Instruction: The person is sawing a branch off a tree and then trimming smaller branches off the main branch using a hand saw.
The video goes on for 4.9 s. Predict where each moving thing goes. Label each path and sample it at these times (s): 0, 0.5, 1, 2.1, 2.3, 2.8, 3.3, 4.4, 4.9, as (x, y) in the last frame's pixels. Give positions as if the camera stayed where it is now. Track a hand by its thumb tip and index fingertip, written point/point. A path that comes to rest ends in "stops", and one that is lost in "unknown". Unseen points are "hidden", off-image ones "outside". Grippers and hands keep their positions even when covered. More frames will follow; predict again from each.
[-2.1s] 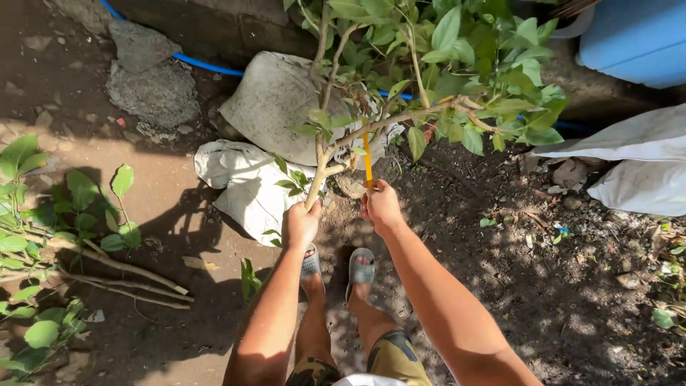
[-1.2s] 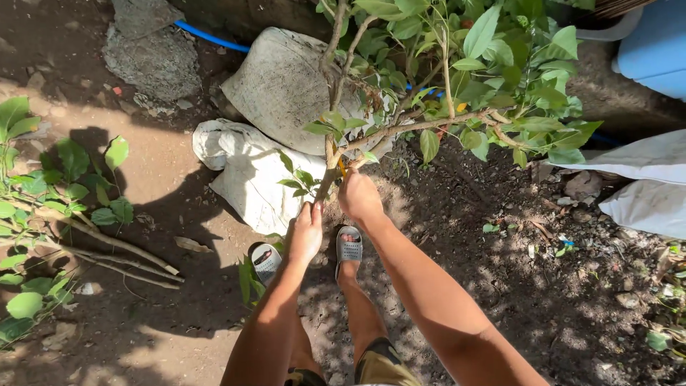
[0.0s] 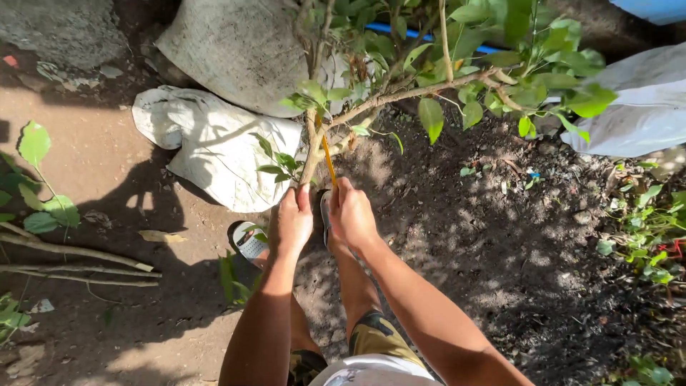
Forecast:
leafy forked tree branch: (362, 84) (373, 146) (370, 254) (407, 314) (395, 301) (397, 299) (406, 299) (399, 334) (403, 344)
yellow hacksaw blade: (327, 155) (314, 209) (301, 318) (356, 366) (355, 349) (351, 336) (366, 377) (367, 340) (367, 360)
left hand: (302, 185)/(299, 193) (284, 254)/(283, 256) (273, 365)/(262, 367) (334, 348)/(318, 346) (327, 334)/(311, 332) (335, 334)/(317, 332) (339, 330)/(322, 329) (343, 366)/(326, 365) (354, 362)/(336, 359)
right hand: (335, 186)/(337, 186) (314, 236)/(318, 237) (300, 344)/(305, 341) outside (339, 369)/(332, 373) (338, 368)/(335, 368) outside (353, 363)/(352, 361) outside

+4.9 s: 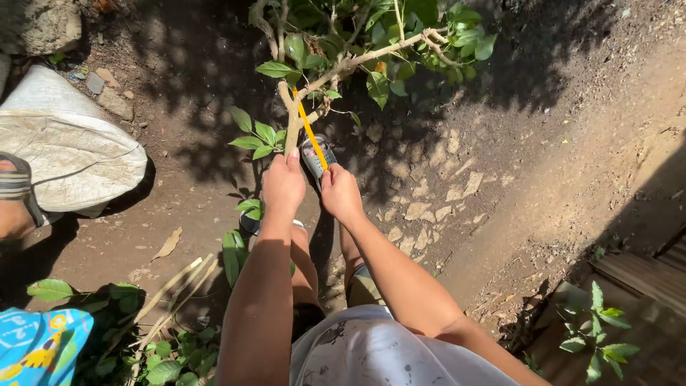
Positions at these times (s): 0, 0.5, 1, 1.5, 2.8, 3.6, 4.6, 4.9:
leafy forked tree branch: (330, 62) (346, 60) (356, 79) (370, 93) (370, 102) (354, 104) (362, 104) (362, 106)
yellow hacksaw blade: (310, 131) (378, 175) (330, 128) (348, 140) (350, 147) (331, 144) (349, 171) (338, 162)
left hand: (294, 150)/(290, 166) (296, 143)/(293, 159) (312, 169)/(309, 186) (327, 179)/(327, 201) (326, 180)/(325, 201) (315, 185)/(317, 204) (322, 187)/(326, 209) (320, 188)/(325, 208)
right hand: (324, 171)/(326, 177) (385, 228)/(380, 235) (337, 151)/(336, 158) (352, 169)/(351, 176) (352, 179)/(349, 186) (339, 186)/(337, 194) (355, 200)/(352, 201) (343, 196)/(342, 203)

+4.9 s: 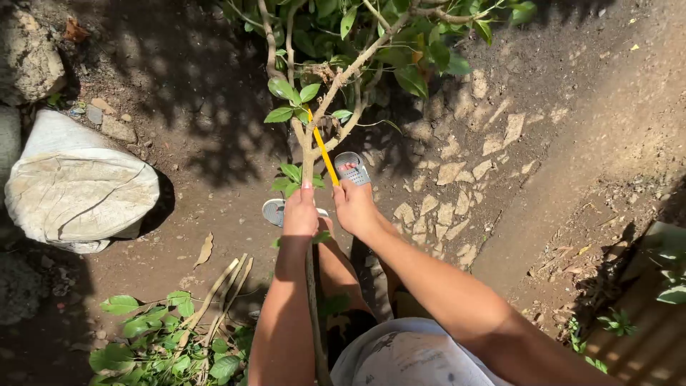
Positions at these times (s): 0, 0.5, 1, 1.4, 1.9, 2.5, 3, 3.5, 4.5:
leafy forked tree branch: (332, 77) (327, 76) (322, 79) (328, 79) (329, 71) (318, 74) (319, 80) (312, 88) (303, 90)
yellow hacksaw blade: (323, 148) (315, 141) (321, 135) (309, 131) (316, 137) (310, 154) (313, 141) (295, 134) (290, 133)
left hand: (306, 182)/(319, 201) (301, 181)/(308, 194) (300, 185)/(305, 197) (308, 185)/(314, 202) (308, 172)/(313, 185) (294, 169)/(300, 187) (289, 175)/(295, 191) (289, 179)/(295, 197) (281, 183)/(290, 205)
right hand: (336, 185)/(338, 193) (326, 179)/(325, 190) (337, 163)/(337, 167) (324, 170)/(321, 141) (330, 202)/(326, 169) (323, 200)/(327, 204) (330, 173)/(329, 179) (303, 158)/(307, 163) (297, 153)/(300, 159)

